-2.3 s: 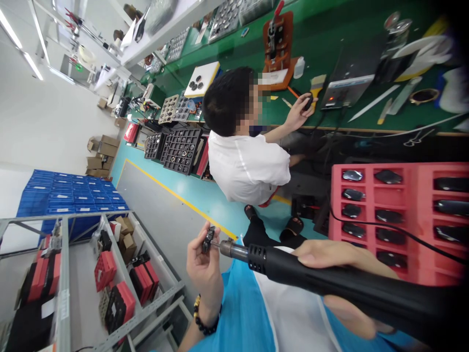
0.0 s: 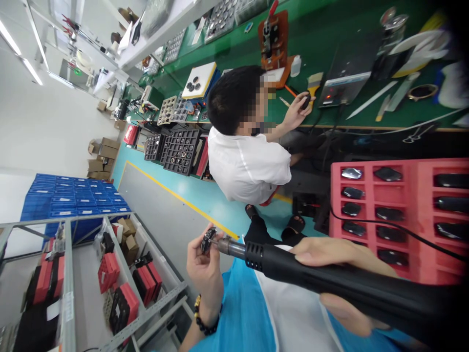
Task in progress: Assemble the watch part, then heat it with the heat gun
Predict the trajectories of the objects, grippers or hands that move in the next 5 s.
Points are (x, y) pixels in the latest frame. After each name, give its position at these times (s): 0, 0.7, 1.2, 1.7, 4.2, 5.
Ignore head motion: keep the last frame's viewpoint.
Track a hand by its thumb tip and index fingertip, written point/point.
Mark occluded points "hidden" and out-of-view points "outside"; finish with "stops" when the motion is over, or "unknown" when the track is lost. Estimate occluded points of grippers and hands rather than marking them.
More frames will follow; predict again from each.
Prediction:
black round watch case: (208, 240) (208, 240) (209, 239) (210, 241) (222, 242) (233, 233)
left hand: (213, 243)/(207, 236) (213, 243)/(207, 236) (215, 243)/(208, 236) (215, 243)/(208, 235) (225, 245)/(226, 240) (236, 237)/(235, 231)
right hand: (303, 277)/(295, 249) (318, 281)/(302, 256) (328, 287)/(309, 260) (329, 289)/(310, 263) unknown

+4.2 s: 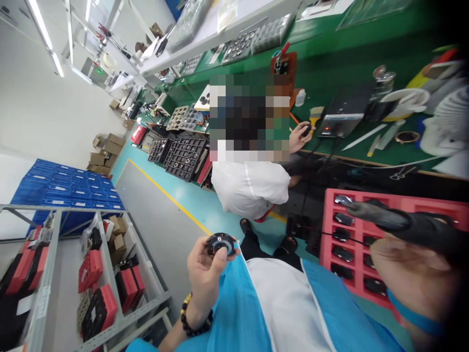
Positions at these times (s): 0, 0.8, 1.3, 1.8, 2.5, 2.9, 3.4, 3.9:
black round watch case: (221, 244) (231, 237) (232, 235) (232, 239) (245, 235) (248, 227) (264, 195) (262, 190)
black heat gun: hidden hidden hidden (431, 196) (350, 163) (342, 159) (333, 141) (318, 144)
left hand: (224, 247)/(224, 244) (234, 242)/(233, 235) (236, 241)/(234, 230) (235, 245)/(233, 233) (254, 238)/(244, 234) (254, 228)/(250, 226) (270, 195)/(263, 197) (268, 190)/(261, 192)

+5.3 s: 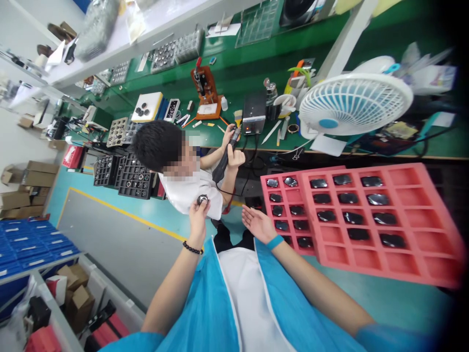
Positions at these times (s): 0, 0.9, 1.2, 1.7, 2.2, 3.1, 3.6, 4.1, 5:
black round watch case: (202, 201) (224, 220) (229, 229) (245, 246) (253, 255) (243, 256) (247, 257) (247, 253) (247, 252)
left hand: (207, 200)/(204, 200) (228, 221)/(225, 219) (233, 226)/(231, 226) (248, 248)/(245, 241) (253, 260)/(248, 250) (246, 256)/(240, 253) (243, 259)/(243, 253) (237, 244)/(247, 245) (234, 243)/(246, 243)
right hand: (251, 211)/(243, 207) (254, 214)/(246, 210) (249, 218)/(241, 214) (258, 247)/(247, 231) (264, 262)/(250, 249) (243, 253)/(237, 251) (246, 250)/(239, 250) (252, 244)/(244, 237) (256, 249)/(258, 241)

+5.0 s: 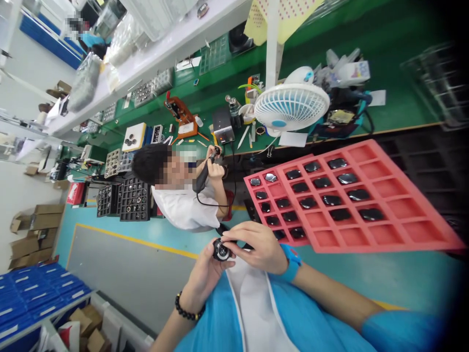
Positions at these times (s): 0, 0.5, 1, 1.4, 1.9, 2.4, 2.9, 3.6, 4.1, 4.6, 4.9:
black round watch case: (222, 249) (223, 251) (220, 240) (227, 244) (230, 248) (224, 250) (216, 250) (215, 252) (213, 252) (211, 254) (210, 256)
left hand: (212, 244)/(225, 242) (214, 246)/(225, 245) (227, 244)/(225, 234) (231, 255)/(221, 231) (236, 265)/(223, 236) (230, 264)/(219, 239) (222, 262)/(210, 239) (223, 265)/(209, 240) (221, 265)/(207, 240) (218, 269)/(204, 241) (218, 272)/(204, 243)
right hand: (228, 245)/(225, 236) (227, 246)/(223, 241) (218, 264)/(214, 261) (244, 240)/(239, 232) (236, 252)/(224, 236) (226, 251)/(217, 237) (219, 251)/(208, 236) (217, 251)/(208, 239) (214, 249)/(206, 240) (213, 256)/(205, 241) (212, 259)/(204, 242)

